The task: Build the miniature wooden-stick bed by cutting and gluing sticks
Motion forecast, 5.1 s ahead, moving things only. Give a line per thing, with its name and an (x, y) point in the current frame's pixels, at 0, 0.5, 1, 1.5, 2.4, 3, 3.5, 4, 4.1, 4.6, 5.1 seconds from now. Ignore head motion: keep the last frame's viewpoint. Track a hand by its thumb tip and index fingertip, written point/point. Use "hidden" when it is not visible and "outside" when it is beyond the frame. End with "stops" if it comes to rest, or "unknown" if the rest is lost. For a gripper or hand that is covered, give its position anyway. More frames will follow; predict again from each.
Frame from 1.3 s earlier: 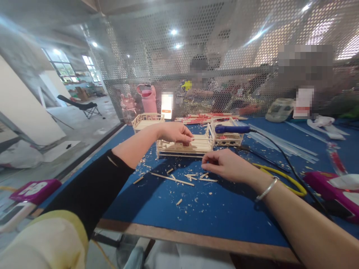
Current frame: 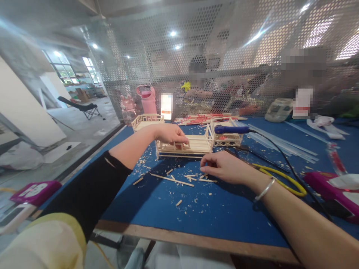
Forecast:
long thin wooden stick: (172, 180) (172, 180) (172, 180) (178, 176) (200, 171) stops
short wooden stick piece: hidden hidden hidden hidden hidden hidden hidden (189, 157) (191, 159) (195, 171) (193, 165)
left hand: (188, 144)/(187, 148) (178, 122)/(179, 124) unknown
right hand: (201, 169)/(203, 172) (200, 166)/(208, 172) (198, 178)/(204, 177) (192, 176)/(193, 180) (208, 155)/(208, 153) (210, 167)/(216, 171) (216, 160)/(217, 166) (188, 162)/(193, 170) (188, 165)/(195, 175) (195, 173)/(198, 178) (194, 169)/(196, 175)

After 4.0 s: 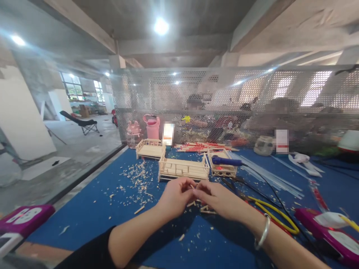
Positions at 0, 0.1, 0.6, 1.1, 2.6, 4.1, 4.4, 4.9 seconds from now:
short wooden stick piece: (194, 188) (197, 190) (201, 202) (197, 196) (199, 172) (198, 176) (198, 176) (198, 173)
left hand: (197, 194)/(197, 190) (198, 191)/(195, 193) (204, 200)/(200, 205) (199, 195)/(196, 200) (195, 168)/(204, 160) (186, 154)/(193, 150) (183, 150)/(190, 147) (191, 167)/(203, 161)
right hand: (194, 192)/(198, 201) (194, 196)/(200, 207) (201, 205)/(203, 210) (198, 201)/(200, 207) (198, 177)/(196, 179) stops

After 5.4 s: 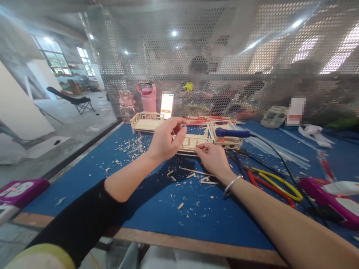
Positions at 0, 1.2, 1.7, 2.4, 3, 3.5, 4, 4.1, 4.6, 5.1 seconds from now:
short wooden stick piece: (196, 146) (190, 152) (192, 158) (203, 186) (224, 170) (253, 228) (205, 162) (208, 163) (210, 171) (212, 174)
blue-handled cutting pliers: hidden (240, 164) (240, 164) (242, 159) (248, 160) (279, 190) (238, 178) (237, 178) (233, 183) (232, 183)
left hand: (184, 128)/(187, 124) (191, 153)/(193, 152) (193, 163)/(194, 168) (204, 186)/(202, 195) (225, 179)/(225, 190) (250, 237)/(242, 250) (205, 165)/(209, 177) (207, 167)/(210, 178) (212, 172)/(206, 186) (214, 174)/(204, 189)
right hand: (195, 148)/(194, 152) (189, 155)/(183, 156) (248, 169)/(258, 180) (260, 156)/(263, 160) (251, 188)/(257, 189) (253, 199)/(229, 179) (246, 193)/(229, 172) unknown

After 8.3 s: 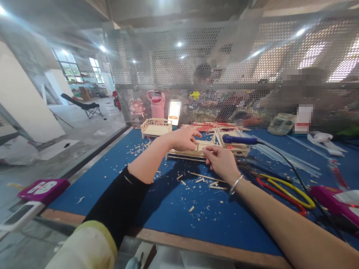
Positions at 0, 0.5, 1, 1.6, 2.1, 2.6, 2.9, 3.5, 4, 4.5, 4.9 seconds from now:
short wooden stick piece: (198, 147) (201, 148) (202, 147) (203, 148) (202, 151) (204, 150) (205, 150) (203, 149) (204, 160) (212, 170) (216, 176)
scissors with red and yellow handles: (276, 189) (276, 189) (276, 189) (276, 189) (276, 189) (276, 189) (276, 189) (276, 189) (276, 189) (270, 189) (332, 209)
left hand: (190, 147)/(201, 137) (194, 149)/(207, 139) (195, 147)/(209, 134) (202, 149)/(210, 134) (197, 142)/(206, 128) (203, 150)/(211, 135) (202, 148)/(211, 137) (200, 140)/(210, 127) (206, 157)/(206, 162) (215, 176)/(213, 179) (220, 179)/(215, 188)
right hand: (203, 150)/(200, 153) (202, 152)/(199, 156) (203, 152)/(199, 155) (205, 152)/(200, 156) (203, 152)/(199, 156) (205, 152)/(200, 155) (210, 155)/(205, 154) (204, 153)/(201, 157) (210, 164)/(209, 168) (286, 192)/(266, 177) (322, 206)/(299, 198)

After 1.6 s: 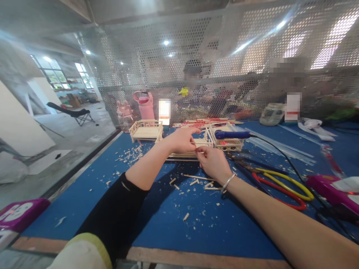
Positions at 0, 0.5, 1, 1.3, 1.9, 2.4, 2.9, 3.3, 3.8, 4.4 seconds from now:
short wooden stick piece: (196, 148) (195, 150) (197, 150) (198, 150) (195, 149) (196, 161) (205, 171) (210, 178) (208, 173) (210, 179)
scissors with red and yellow handles: (273, 183) (273, 183) (273, 183) (273, 183) (273, 183) (273, 183) (267, 184) (333, 202) (247, 198) (245, 203)
left hand: (194, 149)/(201, 132) (188, 142)/(196, 126) (195, 149)/(202, 132) (194, 148)/(203, 135) (191, 140)/(199, 125) (198, 158)/(199, 163) (209, 177)/(208, 181) (214, 181)/(210, 191) (217, 180)/(214, 183) (212, 183)/(219, 185)
right hand: (198, 152)/(193, 156) (195, 151)/(193, 156) (197, 152)/(193, 155) (203, 154)/(198, 153) (196, 153)/(194, 157) (203, 165)/(203, 169) (283, 187)/(262, 172) (322, 199)/(297, 191) (247, 202)/(225, 177) (243, 202)/(225, 177)

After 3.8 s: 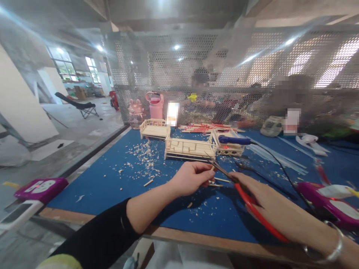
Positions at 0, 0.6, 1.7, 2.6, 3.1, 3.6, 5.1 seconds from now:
scissors with red and yellow handles: (244, 193) (242, 196) (241, 185) (235, 182) stops
left hand: (220, 174)/(217, 177) (215, 176)/(221, 179) (217, 172)/(220, 172) (215, 170)/(213, 170) (216, 171)/(216, 171) (215, 172)/(216, 175) (214, 169)/(217, 171)
right hand: (244, 196)/(226, 175) (240, 195)/(226, 174) (237, 193)/(237, 195) (232, 190)/(229, 180) (233, 191)/(228, 179) (237, 194)/(232, 182) (237, 191)/(232, 185)

